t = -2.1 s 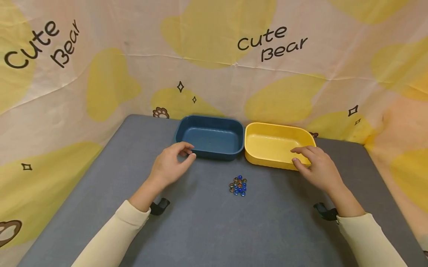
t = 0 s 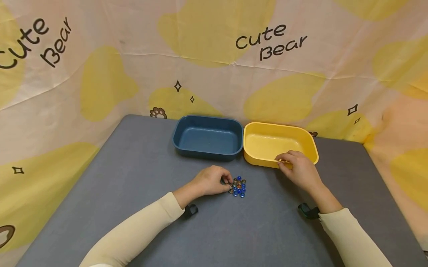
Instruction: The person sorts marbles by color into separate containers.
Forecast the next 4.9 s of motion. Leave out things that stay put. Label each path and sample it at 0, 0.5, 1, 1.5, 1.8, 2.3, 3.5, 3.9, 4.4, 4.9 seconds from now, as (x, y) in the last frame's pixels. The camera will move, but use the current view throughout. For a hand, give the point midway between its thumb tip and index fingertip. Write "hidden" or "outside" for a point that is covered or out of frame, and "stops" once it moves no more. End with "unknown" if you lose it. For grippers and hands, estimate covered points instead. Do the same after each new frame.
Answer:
dark amber glass marble: (231, 185) (231, 185) (232, 181) (231, 166) (229, 156) (225, 145) (210, 139) (210, 140) (215, 144) (220, 150)
left hand: (228, 187) (228, 188) (228, 183) (226, 167) (225, 156) (222, 147) (208, 140) (207, 141) (211, 138) (209, 137)

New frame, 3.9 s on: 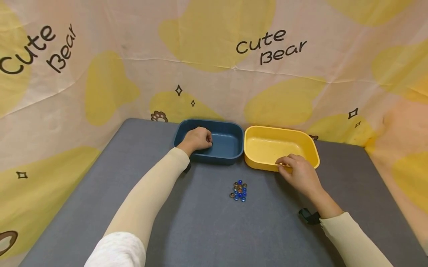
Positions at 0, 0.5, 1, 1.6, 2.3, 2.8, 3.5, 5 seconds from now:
dark amber glass marble: (211, 143) (216, 148) (221, 153) (221, 153) (221, 153) (221, 153) hidden hidden
dark amber glass marble: (232, 195) (232, 195) (232, 195) (232, 195) (232, 195) (232, 194) (232, 194) (216, 147)
left hand: (209, 144) (212, 141) (211, 140) (214, 153) (228, 183) (229, 195) (228, 197) (214, 148)

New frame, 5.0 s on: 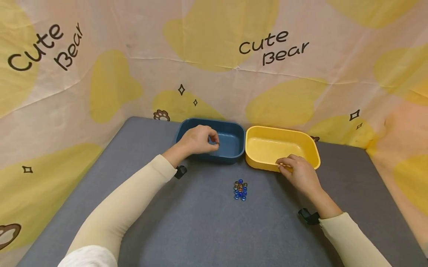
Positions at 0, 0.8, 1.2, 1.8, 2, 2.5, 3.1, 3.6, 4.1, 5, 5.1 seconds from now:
dark amber glass marble: (218, 145) (214, 140) (212, 140) (213, 141) (213, 142) (233, 139) stops
left hand: (216, 147) (211, 143) (209, 142) (210, 144) (210, 145) (212, 141) (213, 141) (220, 147) (227, 162) (232, 185) (233, 185)

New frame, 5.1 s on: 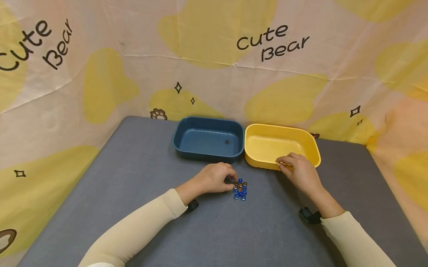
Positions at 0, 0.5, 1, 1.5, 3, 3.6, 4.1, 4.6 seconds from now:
dark amber glass marble: (236, 186) (236, 186) (236, 186) (236, 186) (231, 168) (224, 151) (218, 142) (210, 142)
left hand: (232, 185) (233, 187) (233, 188) (233, 188) (227, 170) (222, 153) (216, 145) (209, 144)

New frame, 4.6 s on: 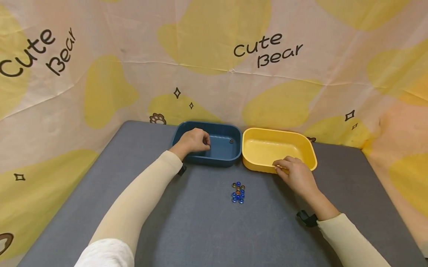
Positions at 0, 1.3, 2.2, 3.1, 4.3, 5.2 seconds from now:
left hand: (207, 148) (209, 146) (214, 150) (231, 175) (232, 185) (231, 185)

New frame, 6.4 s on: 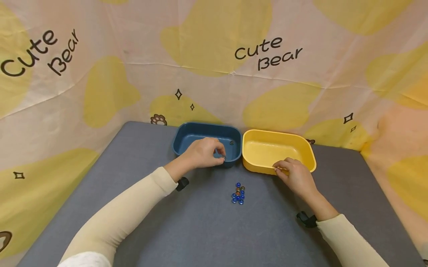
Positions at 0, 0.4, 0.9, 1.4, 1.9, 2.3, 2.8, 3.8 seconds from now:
dark amber glass marble: (224, 157) (214, 145) (209, 143) (208, 144) (209, 144) (212, 145) (219, 146) (219, 146)
left hand: (222, 160) (212, 148) (206, 145) (205, 146) (205, 146) (207, 141) (208, 139) (220, 163)

